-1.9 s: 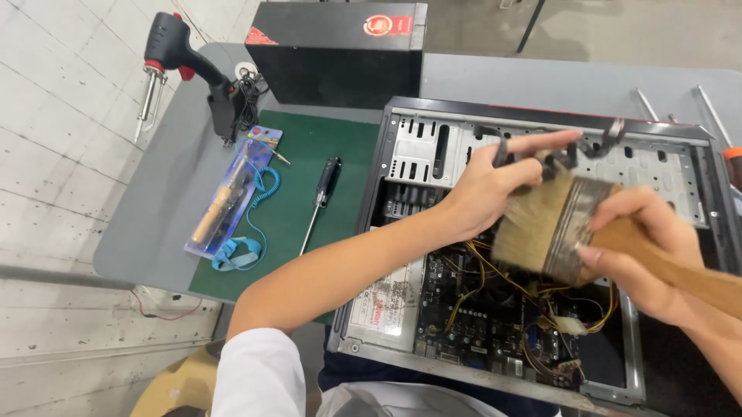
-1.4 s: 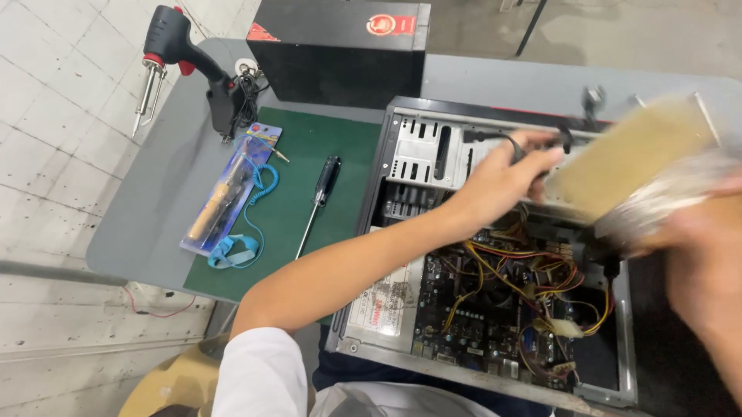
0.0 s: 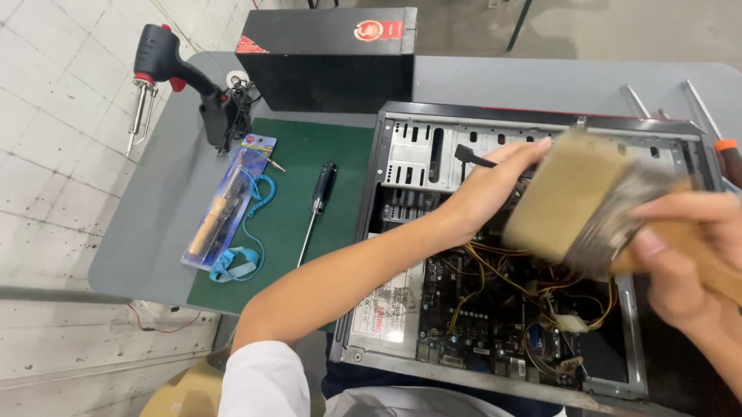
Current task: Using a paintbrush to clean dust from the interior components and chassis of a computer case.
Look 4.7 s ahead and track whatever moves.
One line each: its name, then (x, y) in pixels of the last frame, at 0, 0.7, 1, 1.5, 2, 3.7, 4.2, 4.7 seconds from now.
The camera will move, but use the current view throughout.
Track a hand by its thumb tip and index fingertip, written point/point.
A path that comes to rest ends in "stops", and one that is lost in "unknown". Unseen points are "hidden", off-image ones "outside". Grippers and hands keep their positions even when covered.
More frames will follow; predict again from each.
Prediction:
wide wooden paintbrush: (624, 222) (688, 195) (578, 326) (611, 266) (579, 277) hidden (587, 262) (567, 267)
black coiled SATA cable: (510, 176) (511, 200) (513, 200) (504, 185) (537, 202) (559, 156) (537, 148) (536, 164)
left hand: (544, 141)/(561, 161) (529, 130)/(541, 151) (525, 133)/(541, 164) (531, 133)/(544, 168) (493, 143)/(516, 145) (543, 203)/(581, 127) (511, 168)/(535, 137) (500, 190)/(542, 150)
right hand: (652, 232)/(651, 211) (724, 221)/(705, 157) (573, 332)/(548, 333) (608, 264)/(570, 231) (599, 282)/(563, 223) unknown

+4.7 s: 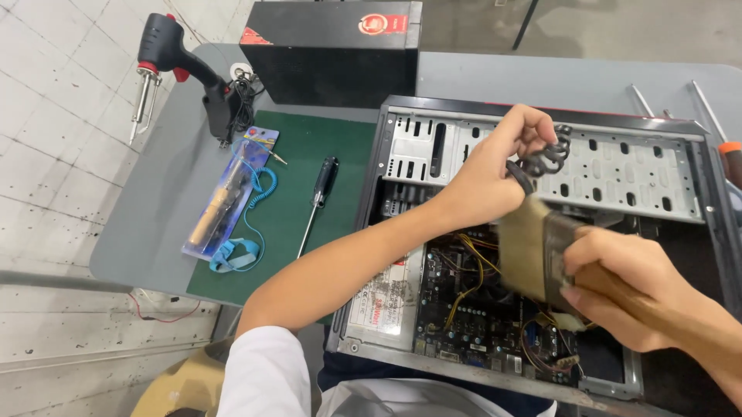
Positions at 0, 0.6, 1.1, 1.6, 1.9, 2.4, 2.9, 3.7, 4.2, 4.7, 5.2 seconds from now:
wide wooden paintbrush: (570, 264) (601, 254) (567, 278) (654, 207) (607, 255) (578, 255) (687, 200) (640, 229) (696, 199) (736, 167) (699, 208)
black coiled SATA cable: (543, 160) (556, 181) (525, 154) (537, 143) (538, 159) (557, 150) (557, 167) (521, 179) (539, 141) (561, 143) (565, 146)
left hand: (506, 185)/(548, 145) (517, 214)/(572, 168) (502, 183)/(554, 133) (533, 159)/(553, 133) (558, 159)/(558, 144) (540, 141)/(560, 135) (557, 157)/(574, 145) (541, 168)/(578, 161) (540, 154)/(557, 108) (556, 142)/(563, 133) (558, 143)/(575, 128)
right hand: (566, 287)/(573, 275) (604, 285)/(617, 268) (588, 299)/(593, 284) (633, 239)/(656, 204) (614, 268)/(613, 257) (610, 275)/(581, 260) (706, 216)/(716, 190) (659, 251)/(682, 223) (679, 221)/(734, 208) (733, 181)/(713, 207) (705, 234)/(689, 174)

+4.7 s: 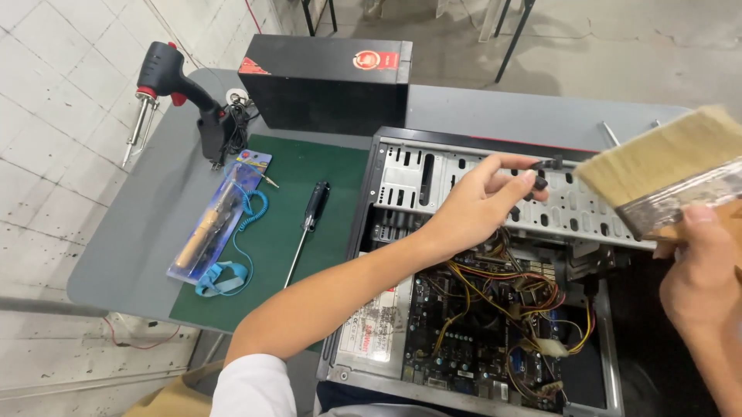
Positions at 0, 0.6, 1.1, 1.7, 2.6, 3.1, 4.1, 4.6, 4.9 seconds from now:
wide wooden paintbrush: (690, 203) (660, 241) (621, 259) (638, 239) (571, 310) (555, 295) (568, 261) (541, 319) (632, 231)
black coiled SATA cable: (536, 180) (540, 182) (519, 189) (532, 187) (549, 179) (526, 169) (523, 167) (521, 177) (522, 170)
left hand: (531, 179)/(537, 169) (533, 180)/(548, 166) (518, 166)/(529, 175) (528, 174)/(526, 171) (542, 193)/(542, 183) (516, 171)/(529, 187) (515, 173)/(505, 202) (514, 172)/(517, 199) (512, 165)/(522, 192)
right hand: (689, 215)/(673, 238) (666, 265)/(650, 209) (639, 280)/(663, 265) (604, 273)/(620, 252) (570, 326)/(576, 329) (572, 301)/(564, 281) (586, 276)/(589, 254) (563, 316)/(548, 296) (631, 249)/(644, 219)

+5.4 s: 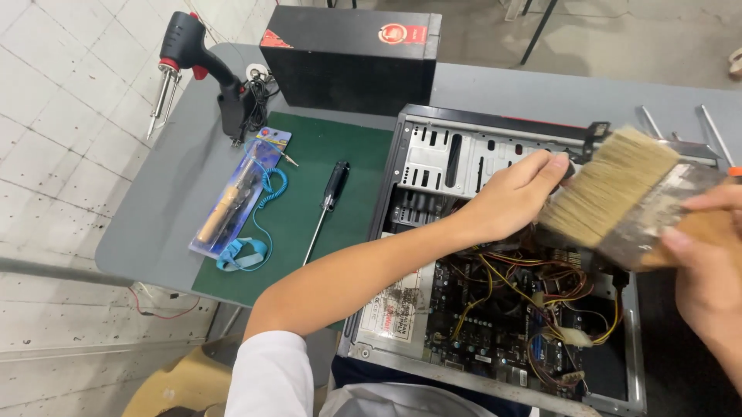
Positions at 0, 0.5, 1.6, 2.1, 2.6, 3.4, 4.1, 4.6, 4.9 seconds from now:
wide wooden paintbrush: (667, 218) (574, 285) (570, 254) (578, 308) (583, 264) (618, 242) (566, 264) (633, 229) (608, 236)
black coiled SATA cable: (570, 164) (559, 162) (539, 154) (542, 178) (555, 160) (549, 159) (547, 171) (545, 175) (543, 164)
left hand: (560, 157)/(557, 187) (553, 156)/(557, 184) (561, 153)/(542, 167) (546, 148)/(563, 151) (544, 154)/(563, 169) (548, 138)/(545, 167) (548, 143)/(539, 173) (547, 148)/(544, 173) (546, 149)/(548, 171)
right hand: (657, 251)/(674, 220) (592, 288)/(598, 265) (559, 285)/(587, 217) (577, 293)/(549, 258) (599, 297)/(607, 277) (634, 260)/(629, 256) (587, 285)/(594, 280) (646, 264)/(649, 247) (625, 259)/(615, 247)

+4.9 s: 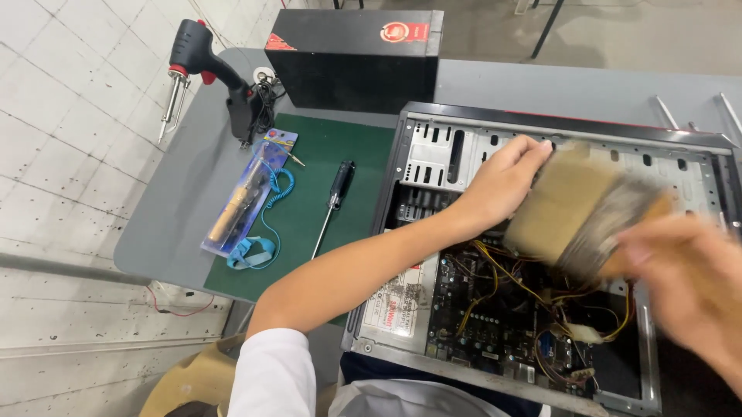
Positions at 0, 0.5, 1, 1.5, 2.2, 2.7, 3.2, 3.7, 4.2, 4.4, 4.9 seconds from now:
wide wooden paintbrush: (614, 232) (629, 217) (664, 195) (650, 217) (629, 251) (607, 271) (623, 284) (609, 257) (665, 210) (595, 246) (586, 251)
black coiled SATA cable: (545, 160) (541, 169) (543, 162) (551, 150) (567, 153) (555, 171) (553, 169) (564, 156) (550, 176) (566, 141) (556, 176)
left hand: (547, 144)/(551, 166) (543, 140)/(546, 167) (547, 141)/(546, 163) (564, 154)/(568, 171) (558, 144)/(559, 173) (552, 137)/(554, 142) (549, 139)/(553, 182) (543, 140)/(548, 163) (557, 136)/(566, 179) (559, 136)/(572, 158) (562, 143)/(565, 163)
right hand: (632, 255)/(623, 243) (648, 246)/(638, 241) (668, 228)/(666, 218) (645, 242)/(675, 208) (640, 270)/(650, 230) (615, 280)/(600, 266) (637, 299)/(637, 272) (635, 266)/(642, 243) (672, 225)/(683, 206) (612, 266)/(622, 249) (597, 283)/(615, 265)

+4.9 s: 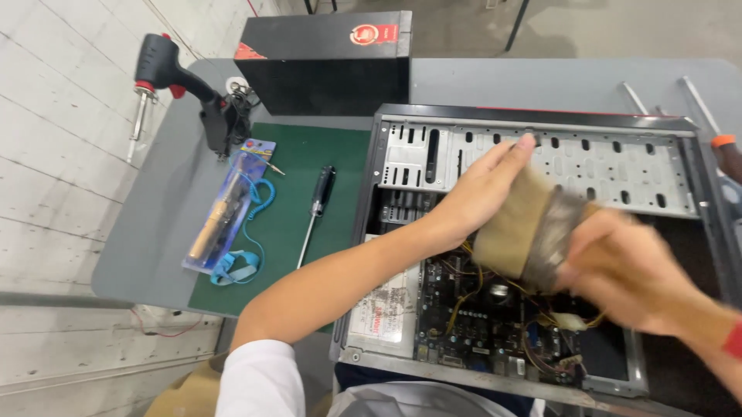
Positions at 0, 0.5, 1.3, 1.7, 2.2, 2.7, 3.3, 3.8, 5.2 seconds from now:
wide wooden paintbrush: (562, 243) (643, 199) (582, 238) (552, 266) (556, 247) (615, 199) (617, 197) (617, 197) hidden
black coiled SATA cable: (527, 171) (521, 203) (517, 149) (521, 166) (523, 151) (521, 152) (535, 167) (533, 168) (532, 158)
left hand: (530, 139)/(536, 158) (533, 138)/(533, 165) (528, 136)/(536, 135) (525, 137)/(527, 171) (527, 133)/(524, 164) (516, 131)/(503, 173) (528, 151)/(537, 185) (529, 156)/(510, 193) (521, 137)/(518, 169)
right hand: (575, 273)/(591, 255) (640, 240)/(641, 207) (597, 263)/(591, 250) (561, 287)/(564, 286) (563, 273)/(557, 250) (598, 229)/(662, 143) (618, 205)/(664, 136) (618, 205)/(663, 134) unknown

